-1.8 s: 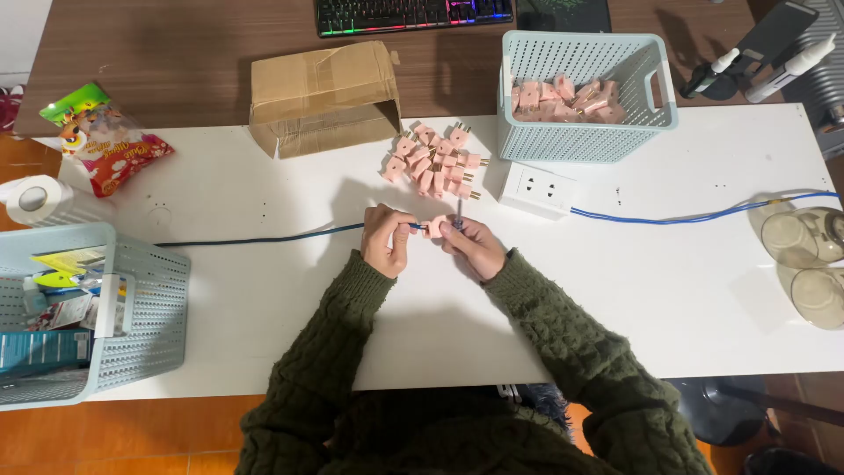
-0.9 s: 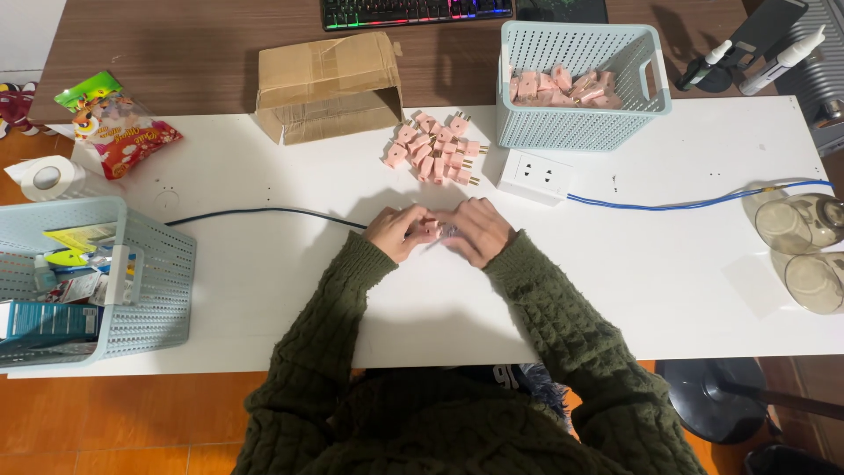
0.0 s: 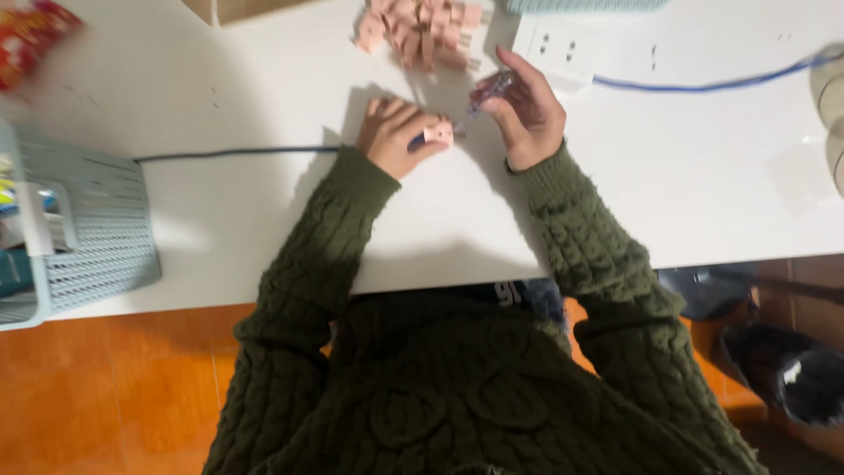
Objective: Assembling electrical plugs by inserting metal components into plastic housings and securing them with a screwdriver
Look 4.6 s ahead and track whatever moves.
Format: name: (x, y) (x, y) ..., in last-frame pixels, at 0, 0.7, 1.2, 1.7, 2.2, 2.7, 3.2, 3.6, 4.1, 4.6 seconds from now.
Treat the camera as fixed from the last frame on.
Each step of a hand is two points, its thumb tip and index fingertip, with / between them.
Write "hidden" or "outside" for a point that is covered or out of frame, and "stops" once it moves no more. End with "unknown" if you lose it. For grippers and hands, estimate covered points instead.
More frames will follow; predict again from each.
clear-handled screwdriver: (483, 98) (453, 116) (440, 137) (450, 132) (448, 138) (447, 135) (448, 131) stops
pink plug cover: (439, 131) (436, 136) (442, 143) stops
left hand: (446, 145)/(438, 125) (449, 150)/(432, 131) (442, 153)/(431, 139) (441, 161)/(425, 139) (443, 159)/(428, 141) stops
right hand: (486, 98)/(502, 52) (459, 115)/(455, 85) (435, 136)/(426, 122) (449, 135)/(435, 115) (442, 140)/(436, 117) (444, 138)/(435, 110) stops

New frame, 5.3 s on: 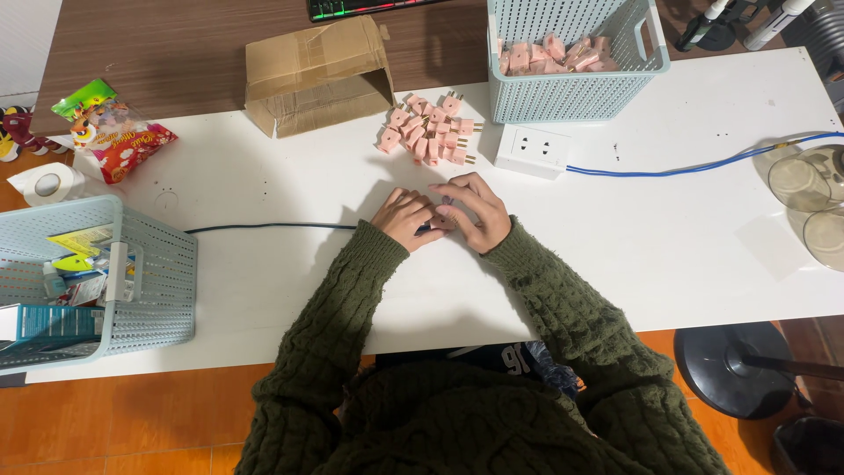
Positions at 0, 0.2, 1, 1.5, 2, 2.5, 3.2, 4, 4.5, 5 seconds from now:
clear-handled screwdriver: (447, 202) (446, 201) (491, 171) (488, 218) (470, 208) (468, 217) (485, 184) (455, 190) (450, 196) (453, 198)
pink plug body with metal prongs: (442, 223) (441, 223) (436, 208) (403, 185) (422, 204) (436, 223) stops
pink plug cover: (442, 222) (441, 222) (435, 207) (401, 184) (420, 202) (436, 220) (462, 196) hidden hidden hidden
dark blue cable with stripped end: (306, 224) (305, 224) (308, 209) (291, 214) (291, 220) (301, 226) stops
left hand: (445, 231)/(435, 216) (446, 232)/(436, 215) (427, 207)/(436, 199) (385, 172)/(400, 165) (407, 185)/(421, 182) (429, 235)/(432, 197) (439, 227)/(435, 215) stops
right hand: (441, 207)/(435, 187) (440, 208)/(435, 183) (474, 171)/(478, 140) (451, 227)/(443, 224) (431, 215)/(435, 184) (439, 234)/(440, 212) (474, 183)/(466, 171) (450, 194)/(448, 173) (443, 203)/(443, 181) (451, 202)/(448, 171)

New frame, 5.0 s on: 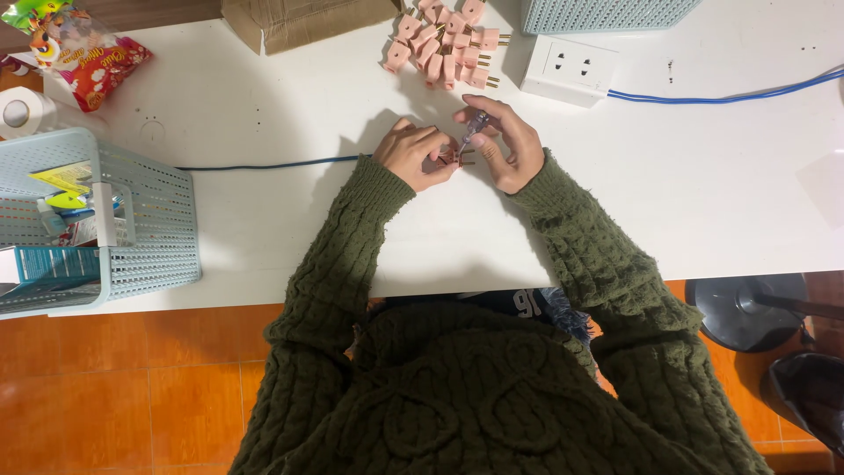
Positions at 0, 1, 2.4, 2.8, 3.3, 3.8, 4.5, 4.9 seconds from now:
clear-handled screwdriver: (472, 132) (516, 127) (497, 136) stops
left hand: (456, 167)/(445, 150) (413, 135)/(411, 114) (450, 166)/(446, 163) stops
right hand: (470, 137)/(467, 99) (467, 127)/(469, 119) (453, 153)/(458, 140) (455, 152)/(458, 142) (453, 151)/(456, 140) (451, 153)/(456, 141) (458, 152)/(462, 144) (454, 152)/(464, 143)

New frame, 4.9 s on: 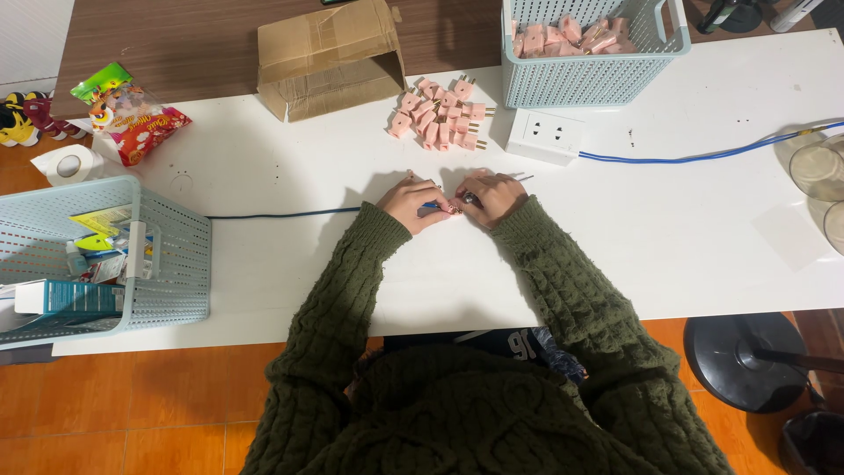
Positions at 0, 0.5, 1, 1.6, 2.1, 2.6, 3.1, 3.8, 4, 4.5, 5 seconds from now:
left hand: (449, 217)/(444, 212) (448, 217)/(445, 211) (448, 217)/(445, 211) (447, 216)/(445, 211) (445, 217)/(443, 206) (447, 217)/(442, 206) (447, 218)/(443, 207) (446, 218)/(442, 206) (446, 216)/(443, 206) (447, 220)/(445, 208) (436, 195)/(440, 202)
right hand: (452, 202)/(461, 195) (456, 203)/(461, 195) (458, 205)/(462, 195) (454, 212)/(459, 205) (453, 212)/(460, 205) (453, 211)/(455, 208) (454, 213)/(452, 210) (458, 211)/(461, 205) (454, 215)/(455, 208) (455, 217)/(456, 206) (454, 213)/(457, 197)

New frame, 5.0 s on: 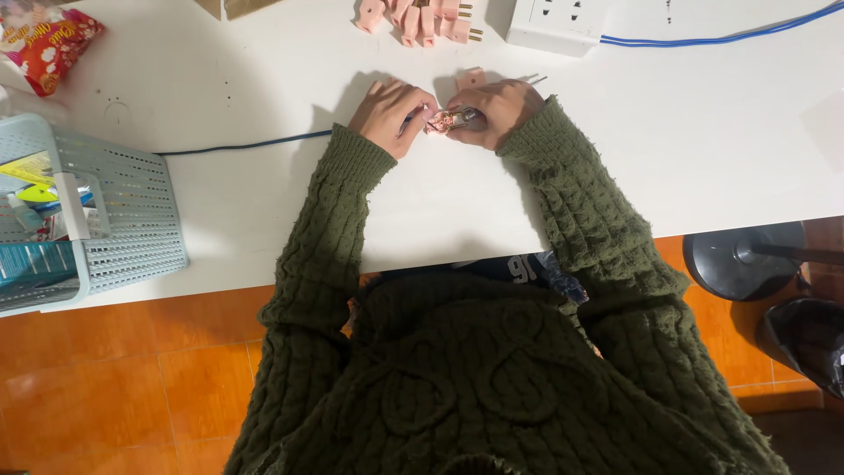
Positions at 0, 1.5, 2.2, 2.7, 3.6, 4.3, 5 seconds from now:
clear-handled screwdriver: (494, 104) (500, 68) (471, 83) (466, 89) (461, 101) stops
left hand: (422, 109)/(427, 117) (450, 132)/(450, 116) (456, 133)/(440, 124) (456, 133)/(439, 123) (439, 134)/(446, 117) (456, 146)/(433, 126) (455, 141)/(438, 125)
right hand: (444, 129)/(447, 107) (479, 68)/(478, 38) (477, 82)/(467, 48) (471, 88)/(460, 61) (470, 96)/(450, 77) (452, 113)/(446, 90) (456, 110)/(449, 82)

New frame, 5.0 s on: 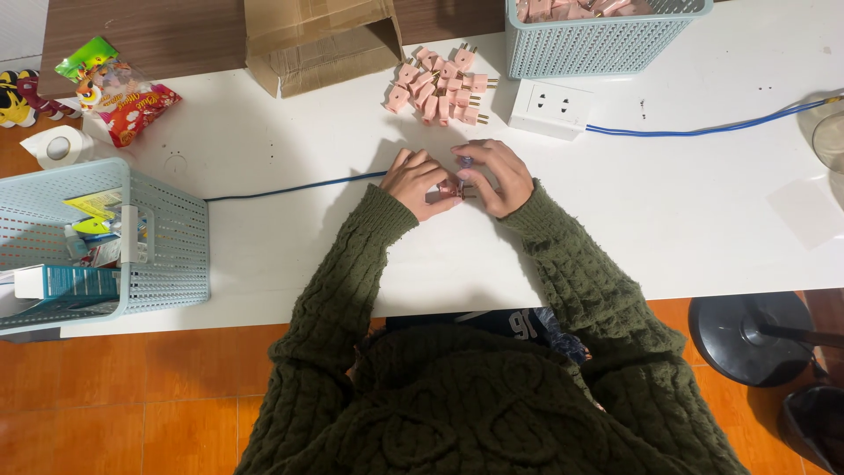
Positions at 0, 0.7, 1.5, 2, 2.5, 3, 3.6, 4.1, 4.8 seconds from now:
clear-handled screwdriver: (464, 168) (500, 148) (493, 171) (494, 174) (517, 153) (515, 157) (494, 161) (483, 160) (485, 151)
pink plug body with metal prongs: (450, 189) (453, 193) (453, 193) (453, 194) (476, 169) (472, 172) (455, 178) (453, 164) (396, 113)
pink plug cover: hidden (477, 158) (452, 191) (452, 192) (475, 167) (471, 170) (456, 176) (455, 161) (397, 111)
left hand: (460, 201)/(446, 186) (437, 172)/(434, 168) (434, 163)/(434, 171) (436, 172)/(429, 170) (433, 165)/(430, 166) (446, 180)/(436, 175) (453, 175)/(449, 162) (452, 165)/(454, 160) (400, 128)/(391, 116)
right hand: (461, 172)/(456, 150) (482, 154)/(488, 119) (452, 199)/(455, 185) (456, 205)/(462, 182) (480, 175)/(484, 158) (471, 175)/(479, 159) (457, 188)/(459, 166) (448, 180)/(460, 156) (454, 147)/(446, 145)

